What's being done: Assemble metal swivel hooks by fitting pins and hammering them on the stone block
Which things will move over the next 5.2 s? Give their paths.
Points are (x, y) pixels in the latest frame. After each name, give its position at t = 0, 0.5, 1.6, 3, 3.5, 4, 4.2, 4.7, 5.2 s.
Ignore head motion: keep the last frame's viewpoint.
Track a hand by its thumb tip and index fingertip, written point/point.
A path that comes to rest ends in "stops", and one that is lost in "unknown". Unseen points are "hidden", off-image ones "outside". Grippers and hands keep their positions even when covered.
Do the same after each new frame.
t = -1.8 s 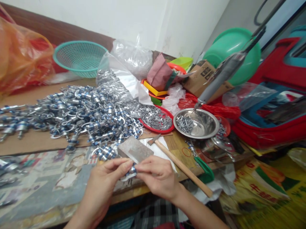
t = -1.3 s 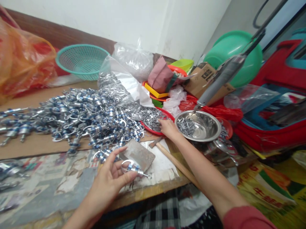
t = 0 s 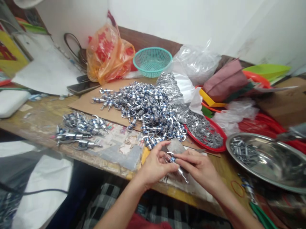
wooden-handled hammer: (247, 189) (247, 189) (231, 178) (240, 191) stops
silver and blue swivel hook: (176, 166) (181, 163) (182, 161) hidden (106, 137) stops
silver and blue swivel hook: hidden hidden hidden (151, 140) (148, 142) (179, 153) (180, 156) (182, 159) (187, 165)
left hand: (182, 168)/(172, 144) (184, 164)/(172, 142) (184, 162)/(173, 141) (140, 138)/(144, 135) (153, 146)/(151, 141) (179, 156)/(183, 147) (179, 159)/(181, 138) (181, 159)/(181, 140) (180, 159)/(183, 161)
right hand: (178, 159)/(173, 157) (182, 154)/(180, 156) (222, 184)/(217, 170) (204, 138)/(203, 135) (206, 132)/(205, 133) (191, 153)/(185, 150) (191, 156)/(183, 155) (191, 158)/(181, 158) (191, 171)/(189, 161)

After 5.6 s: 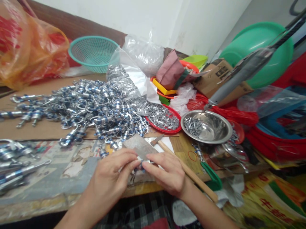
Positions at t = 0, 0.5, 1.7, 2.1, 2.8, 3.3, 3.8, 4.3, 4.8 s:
wooden-handled hammer: (185, 167) (185, 167) (185, 167) (185, 167) (185, 167) (179, 161) (178, 165) (179, 158) (185, 167)
left hand: (137, 160)/(141, 164) (138, 162)/(141, 169) (139, 159)/(128, 139) (138, 160)/(128, 139) (138, 160)/(129, 139) (138, 159)/(129, 140) (139, 160)/(128, 139) (139, 160)/(136, 153) (138, 158)/(141, 158)
right hand: (152, 169)/(141, 167) (154, 167)/(142, 167) (163, 124)/(163, 122) (150, 141)/(150, 141) (146, 160)/(137, 160) (165, 153)/(161, 145) (166, 166)/(158, 145) (167, 157)/(163, 146) (162, 122)/(164, 119)

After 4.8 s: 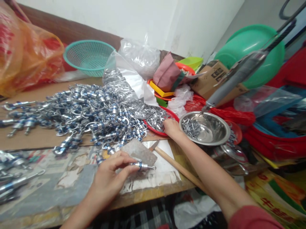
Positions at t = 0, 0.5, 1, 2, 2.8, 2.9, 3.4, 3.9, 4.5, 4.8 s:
wooden-handled hammer: (179, 167) (179, 167) (179, 167) (179, 167) (179, 167) (179, 167) (179, 166) (178, 165) (178, 176) (176, 167)
silver and blue swivel hook: (140, 165) (135, 162) (138, 161) (136, 165) (135, 168) stops
left hand: (136, 164)/(140, 164) (133, 163)/(134, 153) (132, 162)/(134, 160) (137, 164)/(129, 144) (135, 170)/(130, 144) (134, 170)/(131, 145) (134, 170)/(131, 145) (135, 170)/(130, 145) (135, 169)/(130, 144) (135, 169)/(133, 149)
right hand: (160, 125)/(162, 121) (139, 156)/(136, 155) (138, 166)/(135, 157) (159, 127)/(155, 124) (142, 164)/(134, 165) (140, 165)/(132, 166) (131, 164)/(127, 164) (166, 158)/(165, 150) (172, 177)/(155, 161) (170, 164)/(161, 150)

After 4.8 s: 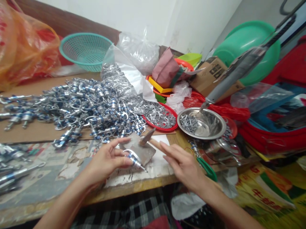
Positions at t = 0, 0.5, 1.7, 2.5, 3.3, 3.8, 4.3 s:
wooden-handled hammer: (175, 158) (182, 159) stops
silver and blue swivel hook: (134, 161) (138, 157) (140, 157) (139, 161) (136, 161) (136, 162) (134, 159)
left hand: (135, 160)/(133, 142) (135, 157)/(135, 157) (134, 156)/(140, 156) (138, 163)/(137, 153) (138, 161)/(128, 148) (138, 162)/(127, 151) (137, 163)/(126, 152)
right hand: (168, 156)/(160, 143) (164, 122)/(163, 120) (141, 162)/(140, 153) (142, 168)/(138, 163) (160, 121)/(157, 120) (140, 149)/(136, 154) (136, 169)/(132, 169)

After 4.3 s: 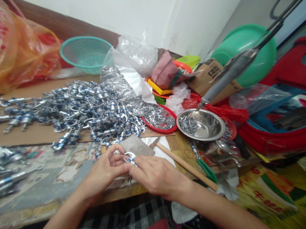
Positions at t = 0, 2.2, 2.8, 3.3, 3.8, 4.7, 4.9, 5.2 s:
silver and blue swivel hook: (132, 161) hidden (19, 158) stops
silver and blue swivel hook: (61, 142) (48, 132) (137, 153) (136, 155) (137, 157) (133, 159) (135, 158) (134, 162)
left hand: (136, 165)/(124, 154) (61, 136)/(53, 129) (134, 159)/(134, 151) (134, 158)/(133, 150) (131, 160)/(133, 155) (130, 157)/(133, 155) (131, 157)/(134, 157) (132, 158)/(133, 154)
right hand: (134, 172)/(130, 171) (156, 125)/(156, 123) (147, 133)/(146, 135) (140, 143)/(137, 143) (140, 138)/(137, 139) (143, 164)/(134, 163) (147, 165)/(137, 165) (139, 167)/(135, 164)

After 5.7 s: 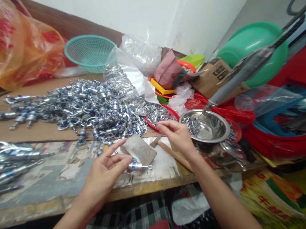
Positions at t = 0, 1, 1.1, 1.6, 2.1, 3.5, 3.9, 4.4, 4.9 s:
silver and blue swivel hook: (135, 166) (135, 153) (135, 156) (135, 157) (137, 160) (136, 164) (135, 165) (132, 162) (136, 166)
left hand: (134, 155)/(126, 140) (135, 156)/(134, 146) (133, 156)/(134, 152) (131, 159)/(133, 153) (134, 157)/(127, 144) (140, 162)/(126, 142) (137, 164)/(124, 143) stops
right hand: (155, 131)/(152, 129) (144, 154)/(135, 153) (143, 155)/(135, 153) (140, 158)/(136, 160) (141, 158)/(143, 158) (159, 126)/(157, 118) (159, 123)/(157, 120) (141, 165)/(134, 164) (156, 160)/(144, 155)

